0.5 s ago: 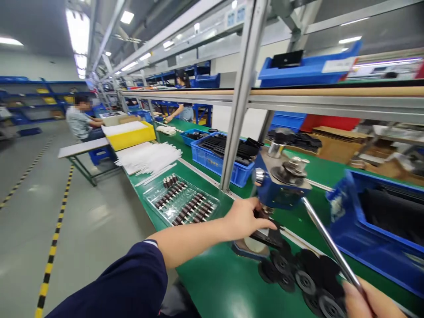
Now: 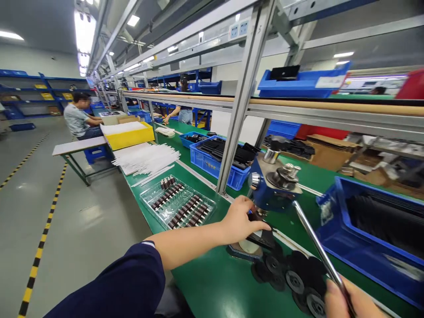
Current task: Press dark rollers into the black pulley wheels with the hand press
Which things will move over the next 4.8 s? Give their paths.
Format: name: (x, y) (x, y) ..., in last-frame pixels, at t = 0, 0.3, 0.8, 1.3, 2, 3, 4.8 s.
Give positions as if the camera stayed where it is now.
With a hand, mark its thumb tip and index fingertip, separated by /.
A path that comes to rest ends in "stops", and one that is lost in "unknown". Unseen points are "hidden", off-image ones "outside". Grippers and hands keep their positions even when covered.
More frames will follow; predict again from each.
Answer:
roller and black pulley wheel assembly: (256, 215) (252, 236) outside outside outside outside outside
left hand: (275, 228)/(256, 216) (264, 238)/(255, 236) outside outside outside outside outside

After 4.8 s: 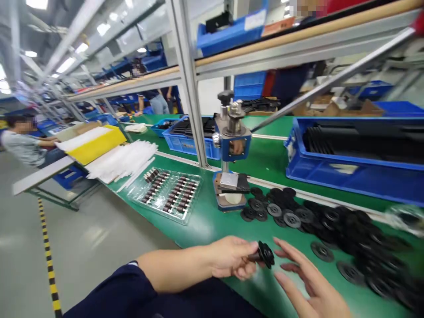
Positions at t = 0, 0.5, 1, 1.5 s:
roller and black pulley wheel assembly: (262, 255) (281, 269) (275, 270) (277, 271)
left hand: (259, 242)/(263, 267) (279, 271)/(280, 270) (272, 284)/(276, 265) (261, 280)/(277, 266)

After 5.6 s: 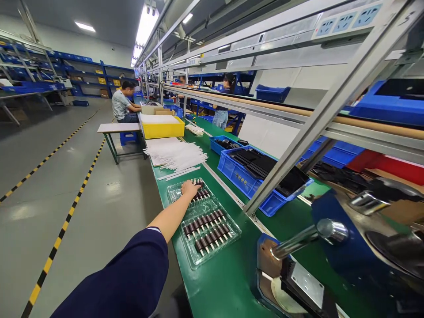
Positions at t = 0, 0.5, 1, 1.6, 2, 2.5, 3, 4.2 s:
bunch of dark rollers with white tips: (197, 185) (195, 177) (229, 291) (230, 264) (231, 266) (224, 250) stops
left hand: (200, 186)/(192, 185) (199, 178)/(193, 176) (236, 299)/(226, 281) (221, 292)/(234, 256) (228, 274)/(235, 263) outside/(261, 311) outside outside

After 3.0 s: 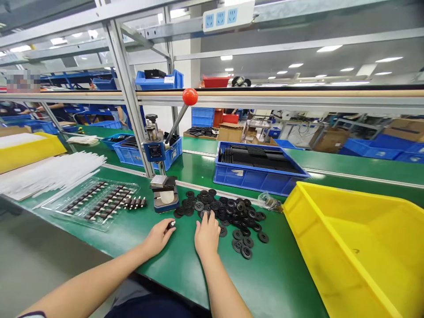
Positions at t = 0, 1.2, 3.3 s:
dark roller with white tips: (170, 226) (178, 227) (170, 217)
flat black pulley wheel: hidden (198, 225) (176, 215)
left hand: (174, 229)/(175, 222) (181, 232)/(183, 230) (177, 223)/(178, 222)

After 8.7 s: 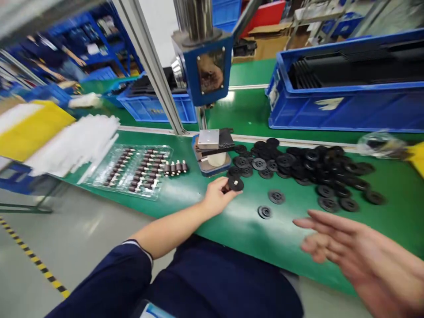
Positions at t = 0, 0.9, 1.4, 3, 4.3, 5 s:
dark roller with white tips: (229, 186) (241, 204) (242, 209) (237, 209) (236, 198) (240, 204)
flat black pulley wheel: (236, 184) (250, 205) (250, 209) (246, 209) (246, 197) (248, 206)
black pulley wheel with hub: (265, 212) (271, 212) (255, 210) (253, 210) (249, 197) (252, 207)
left hand: (243, 192)/(238, 190) (252, 211)/(255, 206) (247, 212)/(258, 208) (253, 218)/(250, 208) (251, 210)/(248, 208) (254, 209)/(257, 205)
right hand: (328, 239)/(301, 219) (268, 221)/(273, 206) (254, 218)/(258, 202) (248, 221)/(264, 200) unknown

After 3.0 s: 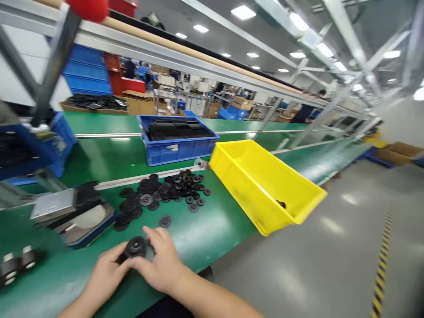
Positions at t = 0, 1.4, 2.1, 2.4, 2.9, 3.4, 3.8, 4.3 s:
dark roller with white tips: (126, 255) (124, 243) (124, 248) (124, 249) (126, 247) (128, 250) (128, 250) (131, 246)
flat black pulley wheel: (135, 248) (134, 235) (133, 244) (134, 244) (135, 243) (136, 246) (137, 247) (139, 243)
black pulley wheel with hub: (136, 246) (134, 234) (133, 244) (133, 244) (135, 243) (134, 247) (135, 247) (137, 242)
left hand: (142, 253)/(141, 244) (140, 245)/(139, 245) (138, 243)/(142, 238) (139, 243)/(142, 237) (139, 243)/(143, 237) (139, 246)/(145, 238) stops

